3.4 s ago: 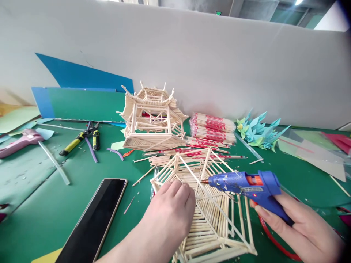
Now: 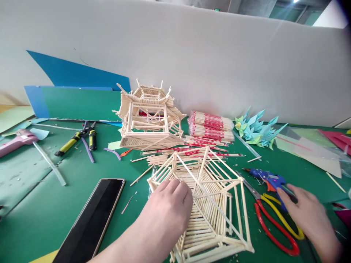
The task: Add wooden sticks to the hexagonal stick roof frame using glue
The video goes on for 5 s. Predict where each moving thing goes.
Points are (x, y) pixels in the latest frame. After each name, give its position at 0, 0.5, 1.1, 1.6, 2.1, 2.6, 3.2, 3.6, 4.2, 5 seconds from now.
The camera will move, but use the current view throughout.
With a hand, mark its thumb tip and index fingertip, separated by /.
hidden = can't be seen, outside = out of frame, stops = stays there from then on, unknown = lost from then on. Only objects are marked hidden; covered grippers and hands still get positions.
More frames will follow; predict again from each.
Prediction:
left hand: (183, 199)/(188, 201) (184, 193)/(188, 197) (184, 187)/(186, 194) (183, 188)/(187, 193) (183, 189)/(186, 195) (185, 188)/(187, 193) (186, 185)/(194, 176) (185, 185)/(194, 178) stops
right hand: (278, 187)/(282, 187) (217, 186)/(208, 184) (212, 182)/(204, 185) (210, 183)/(203, 186) (210, 183)/(204, 187) (211, 183)/(205, 187) (211, 183)/(204, 187) (210, 184)/(203, 186) (205, 193)/(202, 186) (205, 192)/(201, 185)

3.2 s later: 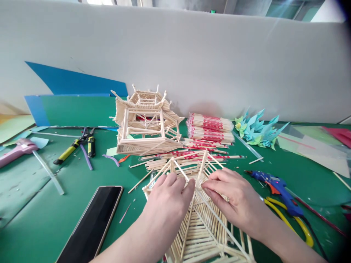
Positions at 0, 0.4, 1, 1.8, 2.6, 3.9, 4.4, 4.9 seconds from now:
right hand: (209, 190)/(202, 194) (209, 191)/(202, 194) (204, 202)/(201, 193) stops

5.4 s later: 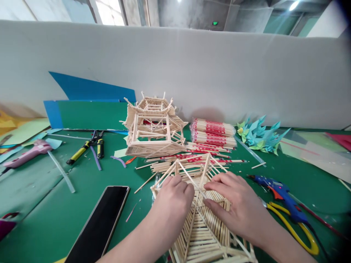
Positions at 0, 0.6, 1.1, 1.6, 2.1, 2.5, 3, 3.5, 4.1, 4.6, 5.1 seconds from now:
left hand: (189, 195)/(190, 201) (186, 192)/(186, 199) (183, 193)/(184, 199) (182, 194)/(183, 200) (182, 193)/(183, 200) (182, 193)/(183, 199) (185, 191)/(184, 198) (188, 191)/(186, 197) (184, 195)/(184, 201) stops

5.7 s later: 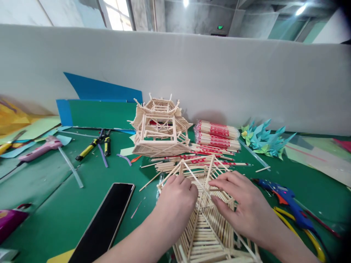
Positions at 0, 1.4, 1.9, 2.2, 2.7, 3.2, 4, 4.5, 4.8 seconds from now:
left hand: (192, 192)/(191, 197) (190, 195)/(191, 198) (188, 193)/(189, 198) (191, 190)/(189, 197) (193, 193)/(191, 198) (188, 196)/(188, 199) (191, 199)/(191, 201) (154, 197)/(159, 190) (161, 197)/(166, 184)
right hand: (217, 197)/(209, 187) (214, 199)/(209, 192) (253, 173)/(250, 166) (247, 173)/(244, 164) (205, 185)/(198, 186) (179, 180)/(180, 190) (165, 188)/(176, 187) (169, 190)/(174, 195) (171, 192)/(174, 198)

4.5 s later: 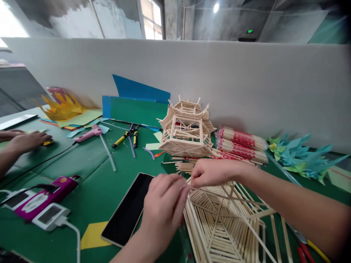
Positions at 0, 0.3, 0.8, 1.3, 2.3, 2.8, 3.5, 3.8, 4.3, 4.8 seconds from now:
left hand: (186, 189)/(191, 184) (189, 192)/(193, 181) (191, 191)/(194, 183) (191, 190)/(194, 180) (212, 196)/(217, 190) (222, 193)/(222, 199) (225, 192)/(228, 202) unknown
right hand: (196, 187)/(201, 193) (198, 190)/(200, 196) (197, 188)/(198, 195) (196, 189)/(200, 195) (263, 193)/(257, 191) (251, 203)/(239, 192) (243, 198)/(236, 198) (243, 199)/(235, 198) stops

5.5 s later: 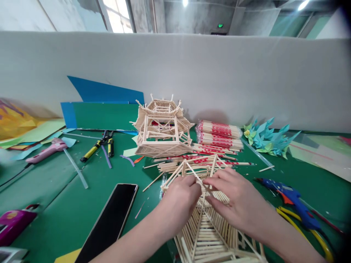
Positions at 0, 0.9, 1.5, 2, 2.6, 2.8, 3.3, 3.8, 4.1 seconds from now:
left hand: (198, 191)/(198, 201) (197, 190)/(199, 200) (196, 191)/(200, 199) (195, 190)/(197, 201) (198, 195)/(202, 194) (176, 189)/(183, 175) (160, 187)/(167, 183) (163, 188)/(170, 186) (163, 188)/(169, 186)
right hand: (211, 196)/(205, 192) (210, 195)/(201, 187) (207, 192)/(202, 191) (209, 192)/(202, 189) (207, 193)/(202, 187) (209, 196)/(202, 186) (174, 214)/(180, 229) stops

